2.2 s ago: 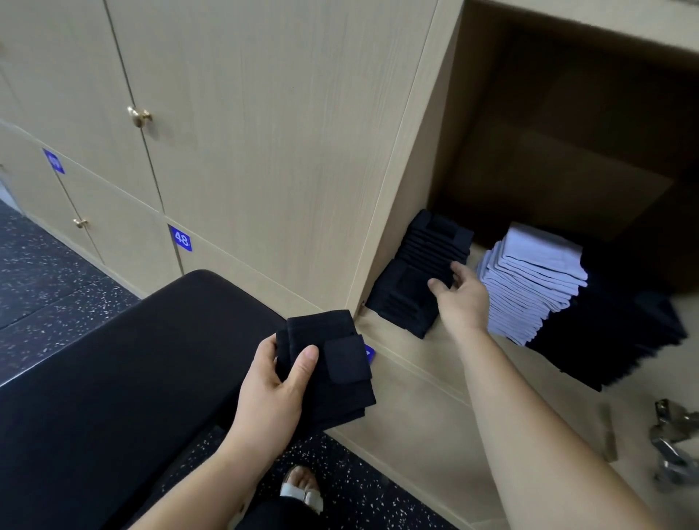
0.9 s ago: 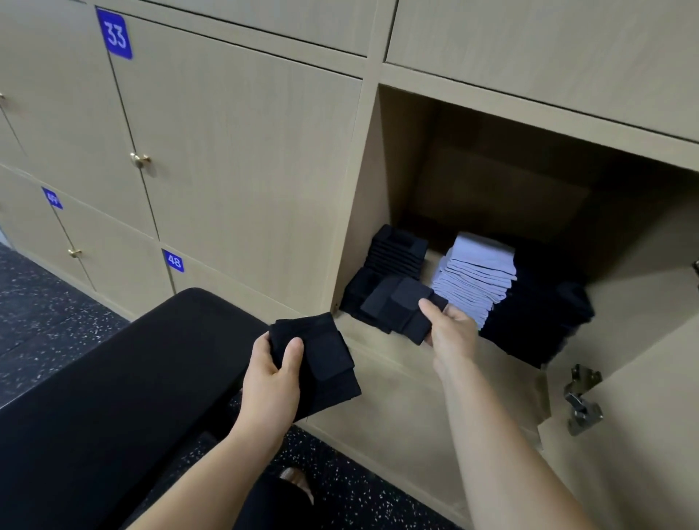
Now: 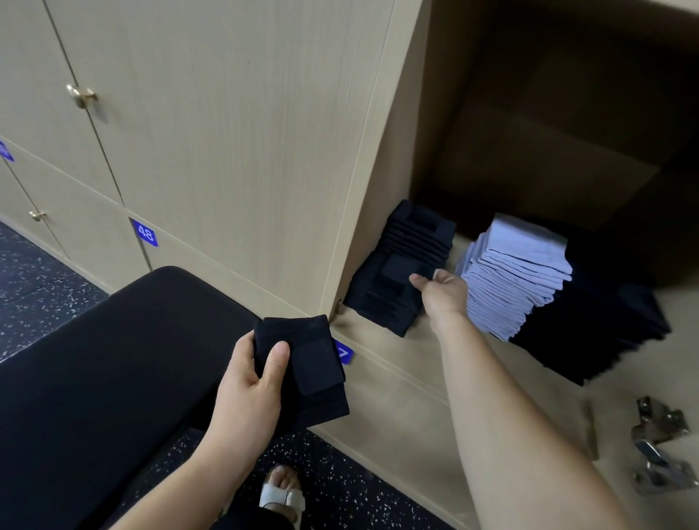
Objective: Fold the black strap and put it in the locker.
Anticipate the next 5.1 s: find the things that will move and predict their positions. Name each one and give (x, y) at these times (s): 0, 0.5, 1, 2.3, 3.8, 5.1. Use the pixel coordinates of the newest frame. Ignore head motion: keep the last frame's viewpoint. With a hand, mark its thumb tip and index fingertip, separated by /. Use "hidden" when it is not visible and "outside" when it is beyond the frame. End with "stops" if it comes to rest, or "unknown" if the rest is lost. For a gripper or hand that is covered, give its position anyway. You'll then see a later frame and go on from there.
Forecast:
folded black strap: (402, 279) (398, 282) (406, 309) hidden hidden hidden
folded black strap: hidden hidden (306, 449) (425, 297) (406, 278) (406, 278)
folded black strap: hidden hidden hidden hidden (322, 382) (393, 356)
folded black strap: (303, 372) (304, 376) (300, 449) (307, 379) (320, 400) (334, 369)
left hand: (283, 339)/(283, 327) (284, 338)/(281, 324) (313, 410)/(276, 370) (283, 360)/(274, 325) (294, 371)/(284, 343) (334, 347)/(329, 341)
right hand: (412, 278)/(419, 282) (415, 278)/(439, 258) (319, 417)/(339, 357) (437, 308)/(446, 307) (332, 359)/(336, 331) (414, 359)/(413, 341)

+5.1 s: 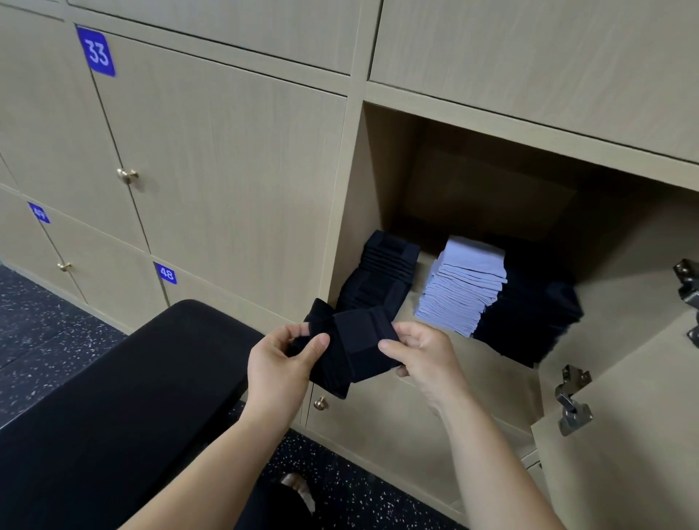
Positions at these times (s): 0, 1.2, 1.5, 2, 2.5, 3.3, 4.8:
folded black strap: (366, 341) (378, 283) (377, 284) (377, 289) (377, 289) hidden hidden
folded black strap: (325, 352) (306, 329) (305, 330) (332, 372) (370, 380) (388, 268) (355, 315)
left hand: (325, 337)/(321, 333) (300, 343)/(297, 334) (301, 340)/(297, 327) (316, 361)/(322, 338) (348, 375)/(343, 349) (347, 326)/(336, 293) (111, 490)/(96, 433)
right hand: (381, 343)/(379, 330) (385, 288)/(397, 290) (389, 286)/(408, 286) (350, 344)/(355, 335) (385, 361)/(385, 368) (409, 288)/(410, 297) (158, 410)/(196, 359)

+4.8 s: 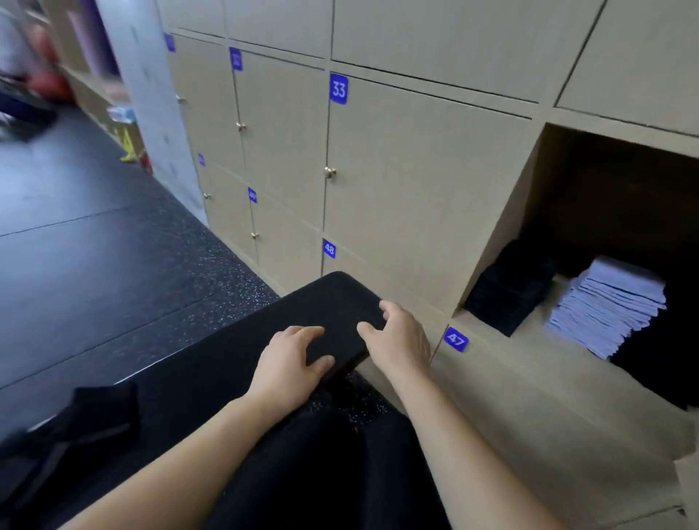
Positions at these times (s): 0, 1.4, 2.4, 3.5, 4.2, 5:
folded black strap: (107, 413) (107, 413) (208, 383) (240, 337) (447, 319) (534, 280)
folded black strap: hidden (47, 472) (155, 422) (182, 378) (380, 334) (456, 322)
left hand: (332, 354)/(322, 322) (60, 455)/(38, 413) (160, 422)/(134, 417) (193, 372)/(185, 371) (380, 326)/(370, 318) (451, 321)/(442, 317)
right hand: (362, 316)/(381, 295) (67, 472)/(69, 428) (199, 392)/(230, 377) (247, 346)/(247, 338) (464, 328)/(461, 321) (550, 286)/(554, 288)

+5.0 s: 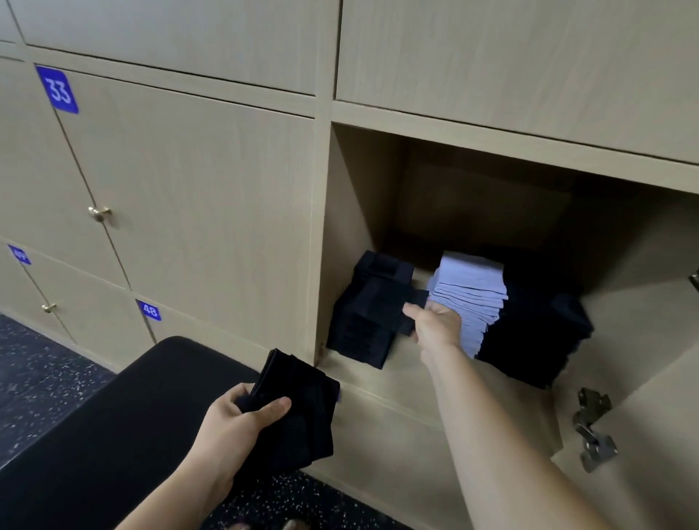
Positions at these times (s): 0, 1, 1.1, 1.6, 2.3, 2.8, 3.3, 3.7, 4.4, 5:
folded black strap: (388, 304) (374, 298) (373, 300) (373, 300) (373, 300) (373, 300) hidden hidden hidden hidden
folded black strap: hidden hidden hidden hidden (363, 403) (374, 371) (382, 345) (380, 315) (374, 289) (371, 294)
folded black strap: hidden hidden hidden hidden hidden hidden (314, 353) (318, 352) (324, 357) (336, 366)
folded black strap: (291, 415) (295, 407) (298, 410) (326, 495) (343, 490) (345, 460) (332, 409) (325, 403) (316, 397) (319, 422)
left hand: (291, 404)/(283, 397) (295, 404)/(288, 397) (298, 404)/(292, 397) (333, 456)/(327, 453) (345, 444)/(333, 426) (342, 424)/(335, 403) (326, 388)/(318, 375) (321, 390)/(317, 379) (320, 387)/(311, 376) (318, 404)/(315, 386)
right hand: (404, 308)/(408, 309) (406, 306)/(410, 289) (396, 315)/(399, 301) (359, 410)/(356, 420) (394, 407)/(390, 424) (411, 366)/(404, 376) (396, 357)/(397, 360) (395, 314)/(400, 311) (388, 287)/(393, 283) (344, 339)/(342, 314)

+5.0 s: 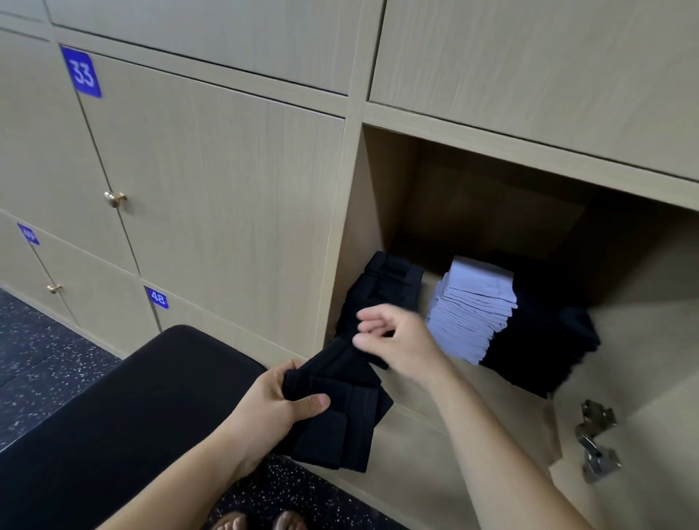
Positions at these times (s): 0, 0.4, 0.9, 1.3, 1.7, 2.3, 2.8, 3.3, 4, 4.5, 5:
folded black strap: (347, 366) (370, 379) (371, 362) (417, 354) (400, 286) (395, 275) (395, 263) stops
folded black strap: (332, 421) (333, 449) (347, 435) (332, 416) (328, 388) (332, 379) (334, 375) (344, 370) (360, 370) (390, 341) (398, 322)
left hand: (329, 403)/(326, 384) (335, 445)/(337, 401) (356, 427)/(344, 400) (333, 403)/(330, 386) (329, 363)/(323, 350) (331, 355)/(327, 343) (333, 353)/(329, 342) (343, 346)/(338, 334) (361, 351)/(357, 340) (380, 353)/(361, 340) (353, 324)/(368, 315)
right hand: (356, 340)/(355, 314) (384, 369)/(384, 364) (392, 396)/(379, 385) (438, 346)/(447, 356) (420, 282)/(417, 280) (413, 272)/(420, 273) (413, 259)/(412, 257) (401, 265)/(424, 253) (382, 359)/(382, 356) (417, 359)/(417, 362) (444, 336)/(424, 315)

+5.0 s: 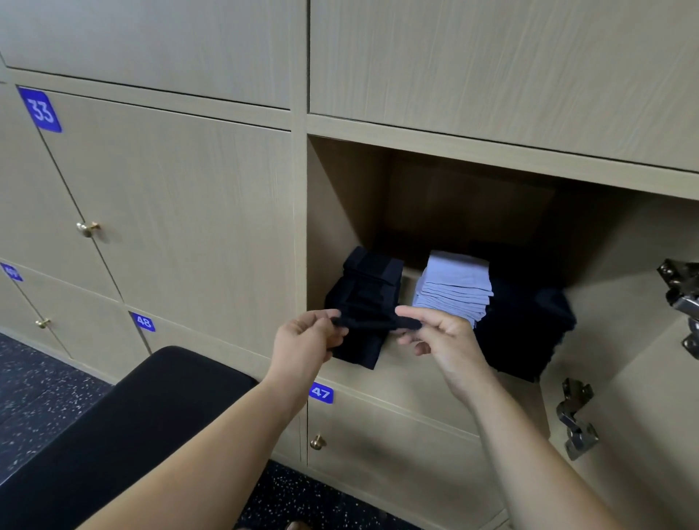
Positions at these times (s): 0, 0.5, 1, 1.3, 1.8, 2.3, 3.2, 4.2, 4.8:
folded black strap: (375, 321) (375, 302) (370, 295) (366, 298) (361, 302) (361, 302) hidden hidden hidden
left hand: (327, 327)/(342, 318) (346, 302)/(337, 287) (349, 322)/(345, 274) (345, 325)/(344, 282) (361, 330)/(349, 298) (68, 500)/(47, 409) unknown
right hand: (417, 330)/(395, 312) (402, 303)/(404, 294) (385, 296)/(391, 291) (386, 293)/(399, 290) (383, 304)/(401, 294) (145, 433)/(189, 346) unknown

